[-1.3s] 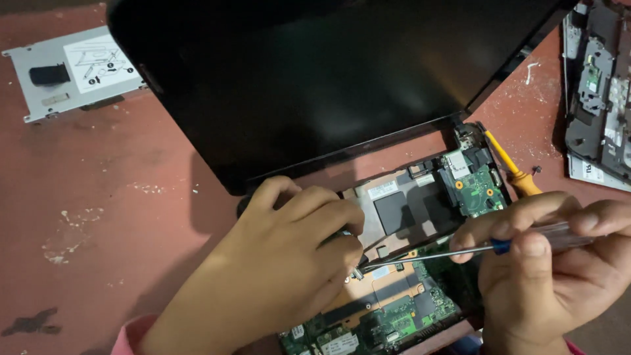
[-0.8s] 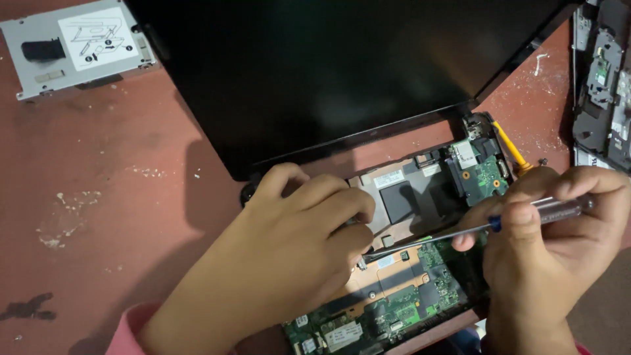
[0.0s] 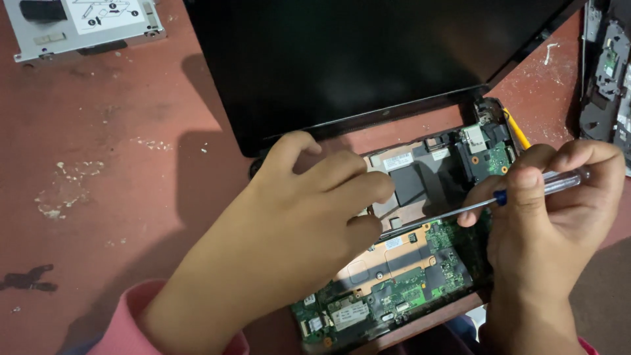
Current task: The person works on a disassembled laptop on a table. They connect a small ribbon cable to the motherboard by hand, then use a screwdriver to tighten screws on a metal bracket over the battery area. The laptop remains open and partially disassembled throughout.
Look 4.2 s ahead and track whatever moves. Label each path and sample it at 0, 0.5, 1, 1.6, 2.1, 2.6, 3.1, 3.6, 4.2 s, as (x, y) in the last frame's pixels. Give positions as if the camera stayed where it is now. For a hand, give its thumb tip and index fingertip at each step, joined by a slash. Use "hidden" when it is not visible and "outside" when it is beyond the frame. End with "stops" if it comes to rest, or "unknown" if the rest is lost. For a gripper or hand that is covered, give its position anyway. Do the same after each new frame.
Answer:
screwdriver with clear and blue handle: (500, 197) (532, 212) (529, 228) (530, 226) (532, 228) (534, 231) (527, 231) (529, 233) (517, 229)
left hand: (351, 208)/(351, 236) (349, 217)/(360, 227) (353, 226)/(370, 223) (352, 236)/(369, 220) (361, 224)/(369, 222) (362, 216)/(359, 236) (355, 226)/(363, 239) (343, 226)/(357, 237) (348, 223)/(369, 217)
right hand: (525, 169)/(563, 170) (575, 183)/(591, 190) (573, 196)/(551, 221) (576, 194)/(546, 222) (576, 196)/(549, 220) (578, 197)/(545, 225) (570, 203)/(587, 207) (570, 203)/(560, 221) (560, 200)/(587, 212)

